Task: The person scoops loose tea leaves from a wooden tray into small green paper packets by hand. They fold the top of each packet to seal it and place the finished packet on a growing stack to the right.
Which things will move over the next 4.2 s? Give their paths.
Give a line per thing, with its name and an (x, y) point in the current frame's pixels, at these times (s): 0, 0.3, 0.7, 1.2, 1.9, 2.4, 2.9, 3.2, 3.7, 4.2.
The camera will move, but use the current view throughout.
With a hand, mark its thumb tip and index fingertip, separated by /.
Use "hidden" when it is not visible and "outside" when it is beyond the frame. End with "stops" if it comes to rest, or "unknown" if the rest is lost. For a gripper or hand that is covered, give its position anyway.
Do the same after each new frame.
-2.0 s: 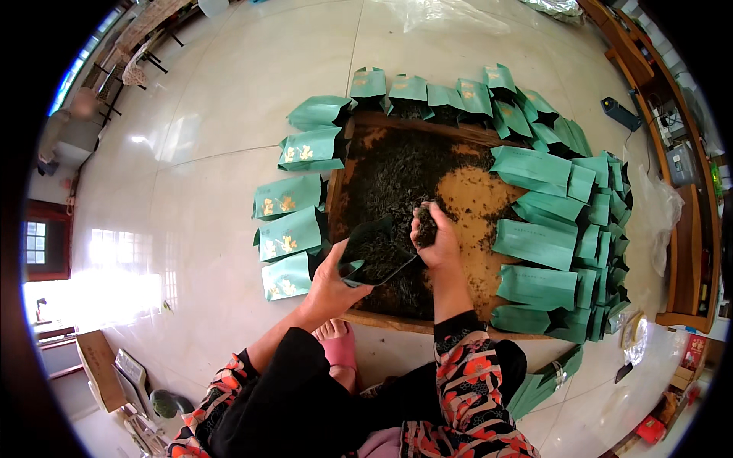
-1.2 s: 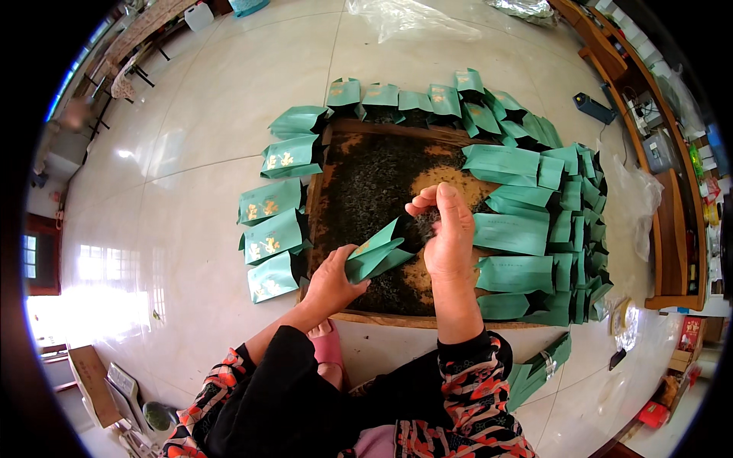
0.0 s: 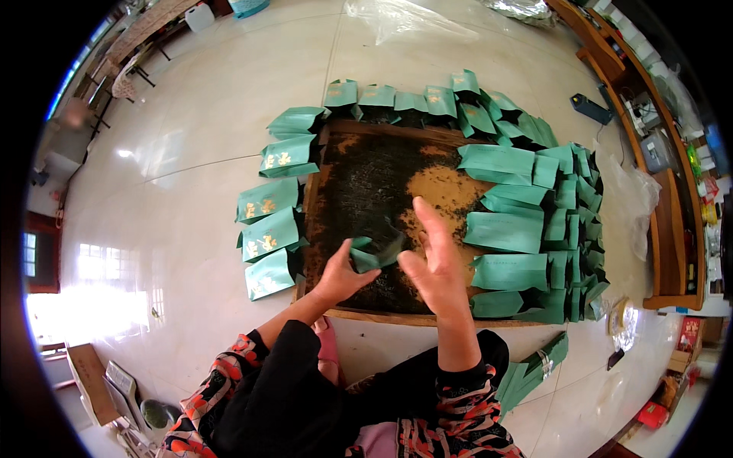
green paper tea packet: (376, 248) (368, 237) (410, 273) (489, 187) (499, 189) (492, 193) stops
green paper tea packet: (512, 386) (512, 386) (512, 386) (512, 386) (512, 386) (513, 381) (517, 380) (542, 372) (423, 325) (416, 324)
left hand: (378, 275)/(367, 242) (382, 286)/(381, 251) (395, 301)/(398, 260) (461, 204)/(451, 172) (454, 198)/(455, 185) (425, 265)/(428, 253) (421, 373)/(426, 365) (432, 361)/(438, 357) (417, 318)/(421, 308) (404, 340)/(409, 336)
right hand: (406, 252)/(421, 207) (446, 254)/(424, 248) (427, 269)/(414, 260) (405, 320)/(412, 302) (423, 356)/(430, 340) (499, 389)/(523, 383) (502, 393)/(512, 387) (538, 383)/(533, 384) (452, 343)/(449, 334) (438, 337)/(442, 314)

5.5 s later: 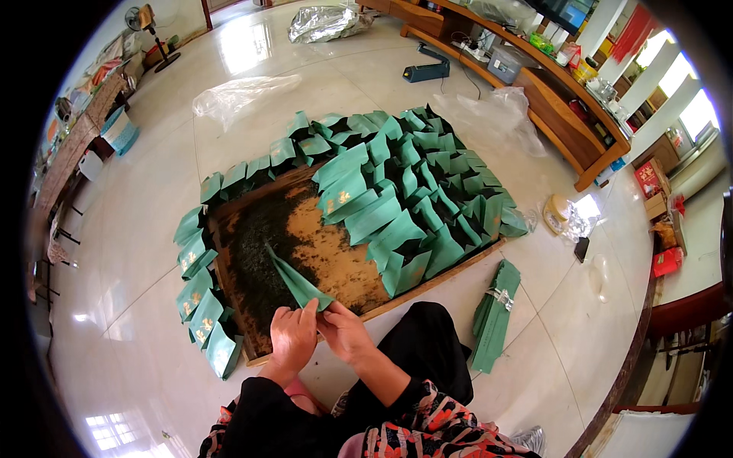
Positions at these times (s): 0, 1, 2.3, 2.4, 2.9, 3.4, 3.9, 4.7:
green paper tea packet: (298, 283) (359, 353) (365, 368) (370, 371) (361, 364) (314, 292) (211, 245) (287, 289)
left hand: (313, 321)/(314, 299) (317, 328)/(317, 328) (258, 302)/(258, 287) (262, 306)/(257, 282) (314, 337)/(322, 336) (275, 305)/(256, 286) (225, 287)/(222, 275) (296, 335)/(287, 315)
right hand: (324, 310)/(318, 298) (341, 349)/(326, 340) (341, 359)/(324, 349) (344, 361)/(326, 351) (358, 357)/(340, 347) (347, 329)/(338, 300) (312, 316)/(319, 302) (278, 210)/(286, 201)

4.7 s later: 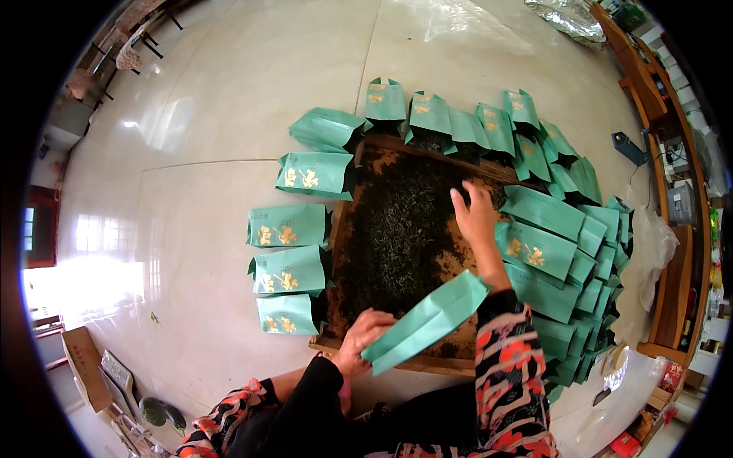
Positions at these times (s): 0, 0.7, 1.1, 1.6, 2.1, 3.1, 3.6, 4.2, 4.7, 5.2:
green paper tea packet: (426, 322) (410, 265) (376, 227) (461, 248) (399, 291) (410, 276) (411, 276) (380, 276) (380, 277) (386, 287)
handful of dark tea leaves: hidden hidden hidden hidden (448, 288) (457, 282) (457, 266) hidden hidden hidden
handful of dark tea leaves: hidden hidden hidden hidden hidden hidden hidden hidden (415, 268) (458, 292)
left hand: (392, 354)/(398, 333) (385, 305)/(388, 285) (371, 264)/(355, 245) (439, 282)/(439, 255) (376, 284)/(392, 264) (425, 253)/(419, 251) (427, 254)/(421, 252) (388, 238)/(380, 239) (385, 240)/(380, 238) (402, 254)/(393, 252)
right hand: (452, 193)/(463, 185) (466, 245)/(466, 237) (445, 251)/(455, 235) (457, 270)/(444, 254) (469, 278)/(460, 263) (490, 258)/(474, 241) (447, 275)/(462, 255) (400, 296)/(421, 258) (408, 284)/(413, 257) (481, 282)/(467, 264)

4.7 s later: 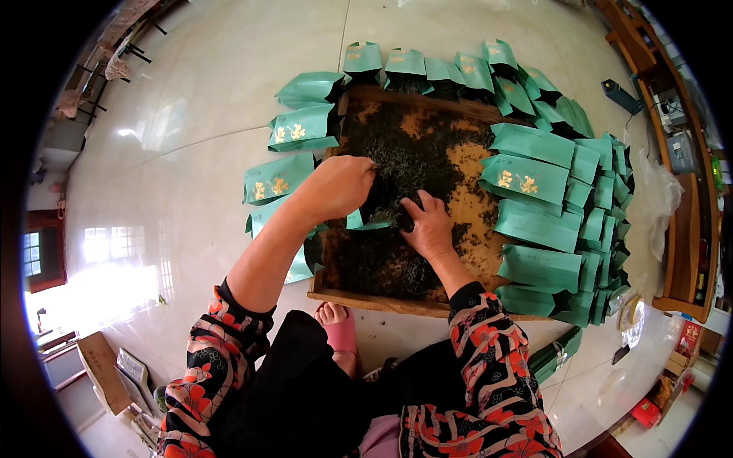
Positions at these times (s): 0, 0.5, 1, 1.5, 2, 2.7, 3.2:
green paper tea packet: (369, 211) (377, 221) (387, 223) (383, 224) (381, 209) (379, 230) (368, 235)
handful of dark tea leaves: (410, 213) (452, 224) (445, 197) hidden hidden hidden hidden
left hand: (369, 172)/(366, 173) (388, 184)/(381, 187) (406, 189)/(397, 194) (400, 185)/(399, 180) (384, 165)/(391, 157) (362, 212)/(375, 206) (355, 208)/(353, 199)
right hand: (405, 230)/(406, 201) (474, 211)/(457, 194) (445, 187)/(450, 164) (408, 236)/(412, 205) (387, 283)/(381, 262) (421, 245)/(434, 207) (406, 235)/(429, 192)

